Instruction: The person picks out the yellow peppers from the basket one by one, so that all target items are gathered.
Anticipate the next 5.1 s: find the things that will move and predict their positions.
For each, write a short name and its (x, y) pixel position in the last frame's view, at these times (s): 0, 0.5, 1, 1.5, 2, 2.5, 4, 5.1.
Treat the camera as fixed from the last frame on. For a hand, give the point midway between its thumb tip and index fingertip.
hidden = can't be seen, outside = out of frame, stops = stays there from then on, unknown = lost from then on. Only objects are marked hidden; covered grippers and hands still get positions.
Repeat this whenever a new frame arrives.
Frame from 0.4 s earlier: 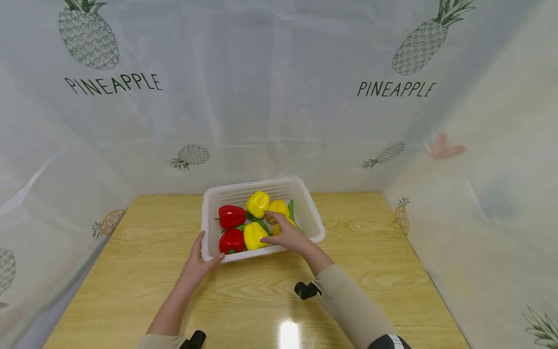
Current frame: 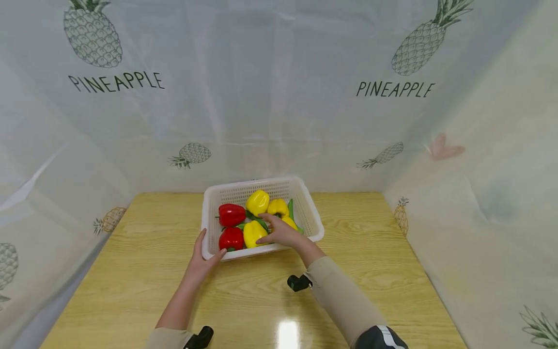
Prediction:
white plastic basket: (261, 217) (260, 217) (260, 219) (260, 220) (261, 221) (261, 220) (250, 223) (249, 217)
yellow bell pepper: (255, 234) (255, 234) (252, 236) (254, 236) (253, 237) (259, 233) (274, 233) (310, 233)
right hand: (257, 230) (255, 233) (250, 236) (247, 236) (247, 234) (253, 228) (277, 232) (313, 234)

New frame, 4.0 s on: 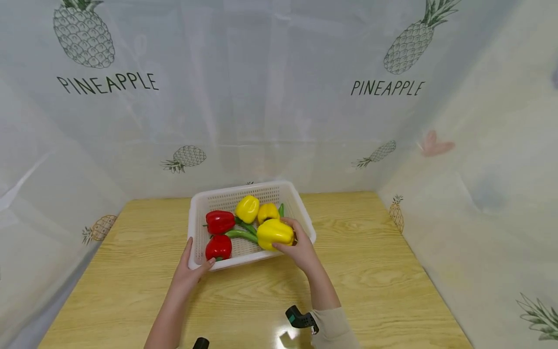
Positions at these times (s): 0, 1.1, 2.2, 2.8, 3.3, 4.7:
white plastic basket: (249, 225) (248, 219) (248, 219) (247, 219) (238, 227) (234, 230)
yellow bell pepper: (275, 234) (311, 232) (332, 241) (328, 243) (325, 244) (316, 233)
left hand: (199, 251) (198, 244) (200, 246) (198, 248) (185, 257) (179, 259)
right hand: (277, 233) (314, 233) (338, 241) (337, 241) (332, 240) (321, 228)

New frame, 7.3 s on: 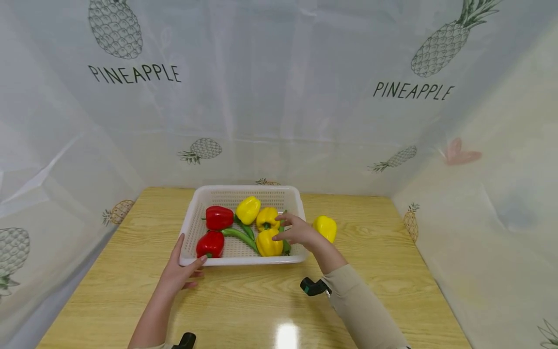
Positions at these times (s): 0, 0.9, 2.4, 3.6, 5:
golden yellow bell pepper: (269, 242) (267, 244) (266, 244) (308, 227) (351, 249)
right hand: (274, 230) (264, 241) (266, 243) (315, 226) (360, 246)

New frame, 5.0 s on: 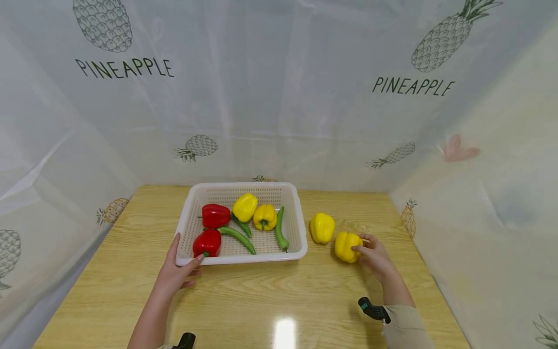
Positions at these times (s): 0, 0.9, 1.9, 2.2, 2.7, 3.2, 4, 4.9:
golden yellow bell pepper: (349, 246) (347, 244) (347, 245) (347, 245) (352, 242) (355, 241) (347, 236) (348, 234)
right hand: (358, 244) (358, 238) (358, 241) (356, 242) (362, 239) (364, 240) (354, 234) (355, 232)

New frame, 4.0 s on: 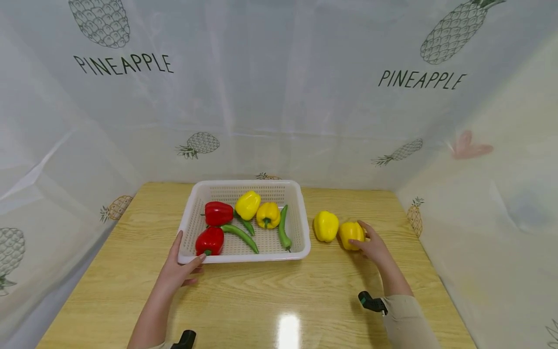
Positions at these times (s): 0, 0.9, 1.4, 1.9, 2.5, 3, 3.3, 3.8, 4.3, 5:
right hand: (359, 233) (359, 231) (354, 222) (317, 211) (287, 209) (270, 209) (267, 208) (262, 207) (261, 209) (260, 211)

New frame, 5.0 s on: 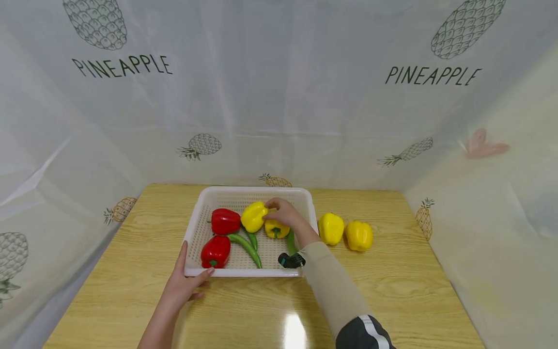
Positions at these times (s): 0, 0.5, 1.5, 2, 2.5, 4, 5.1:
yellow bell pepper: (254, 217) (253, 220) (253, 223) (254, 220) (262, 213) (345, 219) (395, 234)
right hand: (263, 214) (261, 216) (253, 222) (256, 218) (266, 210) (351, 219) (403, 233)

